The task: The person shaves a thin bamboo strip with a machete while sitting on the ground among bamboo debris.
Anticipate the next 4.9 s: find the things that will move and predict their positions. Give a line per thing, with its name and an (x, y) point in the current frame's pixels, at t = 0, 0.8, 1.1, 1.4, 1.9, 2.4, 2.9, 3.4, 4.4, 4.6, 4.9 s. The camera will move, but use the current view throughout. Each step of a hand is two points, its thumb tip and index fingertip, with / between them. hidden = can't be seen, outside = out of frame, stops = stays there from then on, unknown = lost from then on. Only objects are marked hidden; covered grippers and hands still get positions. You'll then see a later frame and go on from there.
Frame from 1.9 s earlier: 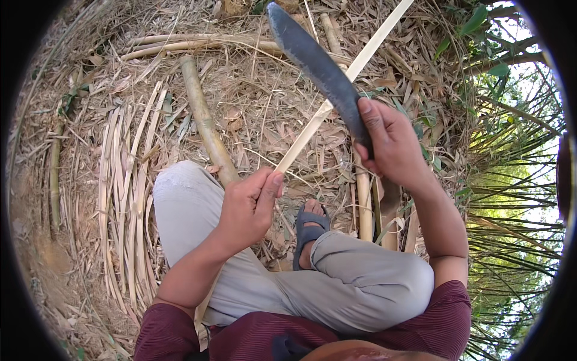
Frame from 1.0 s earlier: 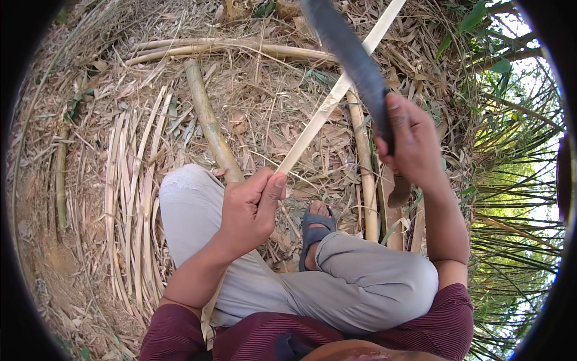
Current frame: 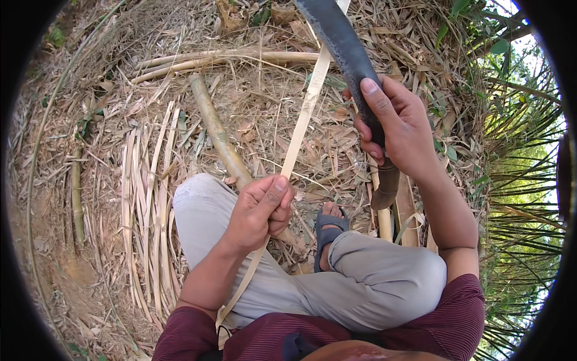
machete with wooden handle: (359, 72) (357, 78) (351, 86) (355, 94) (339, 100) (296, 133) (252, 178) (186, 201) (244, 218) (246, 215) (330, 19)
long thin bamboo strip: (291, 158) (311, 182) (315, 182) (311, 178) (298, 177) (292, 177) (251, 154) (190, 159) (240, 182) (241, 178) (266, 189)
left hand: (281, 175)/(284, 204) (296, 199)/(287, 230) (300, 201)/(295, 232) (296, 195)/(292, 224) (282, 165)/(313, 191) (281, 166)/(304, 178) (239, 162)/(261, 164) (173, 184)/(205, 166) (230, 201)/(255, 203) (229, 196)/(258, 200) (258, 205)/(277, 227)
right hand: (368, 80)/(348, 95) (341, 85)/(339, 93) (328, 100)/(330, 102) (330, 103)/(339, 99) (319, 116)/(327, 124) (316, 162)/(313, 150) (265, 191)/(287, 164) (192, 228)/(250, 155) (252, 246)/(286, 176) (251, 237)/(284, 169) (340, 37)/(355, 97)

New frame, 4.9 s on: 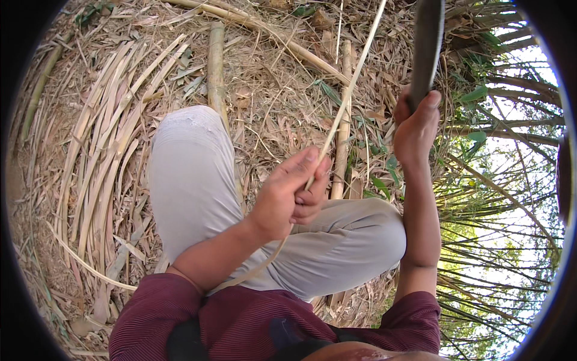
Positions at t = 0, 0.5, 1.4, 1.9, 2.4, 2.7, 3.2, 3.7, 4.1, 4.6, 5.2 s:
machete with wooden handle: (424, 72) (290, 159) (315, 108) (293, 168) (322, 129) (347, 104) (337, 121) (467, 110) (411, 102) (404, 96) (407, 98)
long thin bamboo strip: (328, 142) (311, 130) (297, 149) (300, 140) (298, 155) (311, 152) (324, 166) (353, 192) (324, 179) (306, 187) (321, 164)
left hand: (311, 152)/(321, 176) (292, 150)/(298, 184) (282, 148)/(294, 179) (290, 168)/(301, 198) (302, 163)/(304, 185) (305, 163)/(307, 190) (323, 187)/(314, 213) (329, 220)/(322, 236) (304, 197)/(294, 232) (280, 201)/(278, 238) (309, 178)/(314, 201)
right hand: (431, 87)/(400, 114) (293, 183)/(342, 149) (334, 133)/(369, 135) (293, 194)/(347, 156) (325, 152)/(373, 127) (350, 120)/(387, 120) (340, 137)/(379, 124) (478, 114)/(444, 117) (429, 85)/(382, 86) (375, 91)/(356, 92) (383, 92)/(358, 118)

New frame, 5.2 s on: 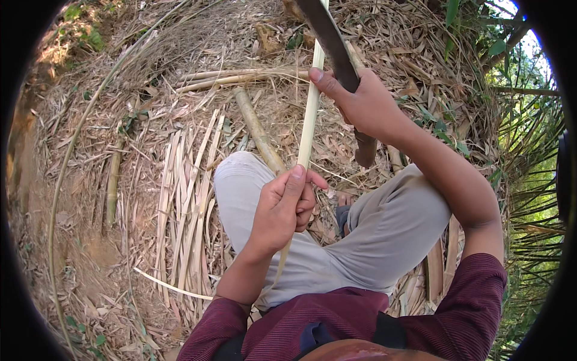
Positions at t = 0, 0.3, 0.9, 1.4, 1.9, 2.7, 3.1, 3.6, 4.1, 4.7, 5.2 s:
machete with wooden handle: (343, 65) (269, 136) (279, 132) (284, 169) (294, 137) (378, 15) (332, 57) (308, 59) (259, 171) (276, 159) (278, 159)
long thin bamboo strip: (305, 152) (276, 113) (283, 108) (281, 137) (275, 120) (299, 170) (290, 163) (281, 143) (237, 116) (280, 126) (288, 126)
left hand: (298, 165)/(320, 183) (268, 131)/(295, 160) (277, 151)/(306, 178) (283, 166)/(299, 193) (280, 159)/(297, 183) (292, 212)/(304, 231) (280, 198)/(299, 222) (282, 164)/(297, 182) (232, 128)/(253, 151) (290, 163)/(301, 171) (303, 173)/(306, 166)
right hand: (310, 79)/(327, 105) (278, 153)/(322, 133) (292, 153)/(335, 124) (299, 192)/(331, 133) (297, 145)/(335, 104) (391, 23)/(400, 71) (305, 84)/(309, 94) (286, 91)/(294, 95) (271, 195)/(292, 135) (292, 184)/(318, 123) (295, 185)/(327, 131)

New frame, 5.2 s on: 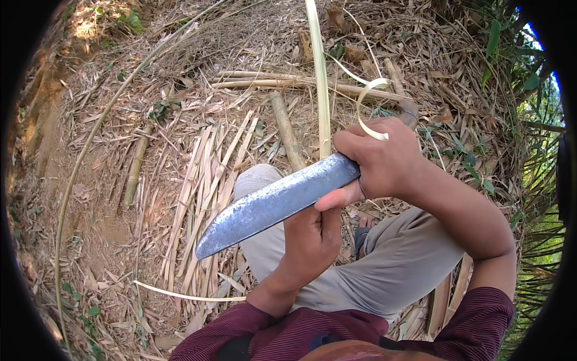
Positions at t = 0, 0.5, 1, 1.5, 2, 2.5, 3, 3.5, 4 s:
machete with wooden handle: (311, 182) (342, 93) (387, 37) (366, 81) (292, 174) (312, 184) (400, 36) (309, 189) (342, 97)
long thin bamboo strip: (325, 149) (336, 181) (346, 197) (324, 181) (316, 144) (318, 151) (332, 158) (305, 142) (248, 121)
left hand: (334, 199)/(338, 192) (340, 210)/(343, 223) (336, 234)/(340, 250) (313, 208)/(316, 235) (318, 181)/(323, 178) (323, 196)/(324, 194) (329, 176)/(342, 198) (292, 156)/(313, 162) (242, 125)/(254, 148)
right hand: (324, 211)/(364, 160) (352, 123)/(387, 120) (390, 57)/(402, 86) (334, 120)/(353, 134) (309, 196)/(336, 156) (317, 213)/(363, 153) (415, 51)/(416, 95) (323, 220)/(362, 162) (361, 97)/(385, 143)

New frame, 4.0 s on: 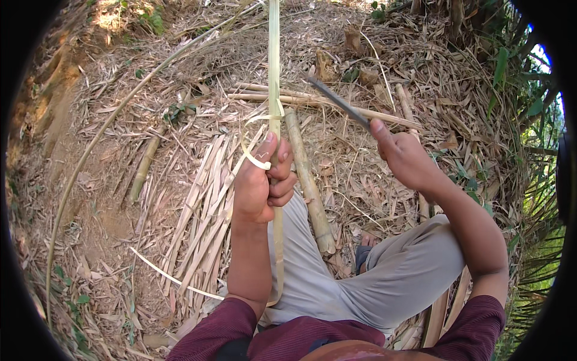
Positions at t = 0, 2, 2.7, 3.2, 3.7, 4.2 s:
machete with wooden handle: (359, 118) (327, 191) (328, 186) (366, 99) (359, 125) (321, 199)
long thin bamboo strip: (274, 131) (331, 166) (333, 161) (344, 210) (336, 182) (324, 175)
left hand: (269, 133)/(277, 156) (333, 197)/(337, 216) (333, 196)/(341, 212) (347, 244)/(345, 258) (326, 194)/(339, 213) (329, 211)/(331, 198)
right hand: (376, 119)/(394, 163) (335, 210)/(374, 171) (336, 209)/(375, 172) (392, 106)/(412, 124) (366, 145)/(385, 161) (328, 222)/(365, 179)

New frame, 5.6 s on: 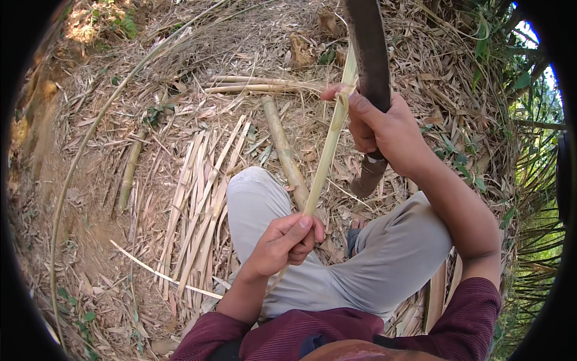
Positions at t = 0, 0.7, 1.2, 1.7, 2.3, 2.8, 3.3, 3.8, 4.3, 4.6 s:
machete with wooden handle: (374, 79) (304, 155) (304, 158) (320, 153) (371, 70) (364, 82) (313, 152) (326, 124) (337, 101) (344, 105)
long thin bamboo strip: (316, 191) (309, 133) (309, 135) (304, 185) (306, 170) (314, 179) (313, 176) (323, 182) (313, 182) (325, 181)
left hand: (305, 215)/(320, 234) (310, 160)/(318, 186) (319, 185)/(322, 187) (311, 198)/(316, 203) (301, 193)/(314, 200) (307, 203)/(314, 213) (307, 191)/(313, 211) (313, 206)/(315, 232) (305, 205)/(307, 231) (316, 204)/(315, 228)
right hand: (348, 89)/(336, 103) (316, 177)/(357, 153) (311, 191)/(359, 154) (325, 183)/(365, 139) (383, 89)/(393, 122) (329, 119)/(336, 116) (322, 174)/(356, 145) (336, 161)/(365, 122) (339, 141)/(380, 118) (336, 141)/(375, 117)

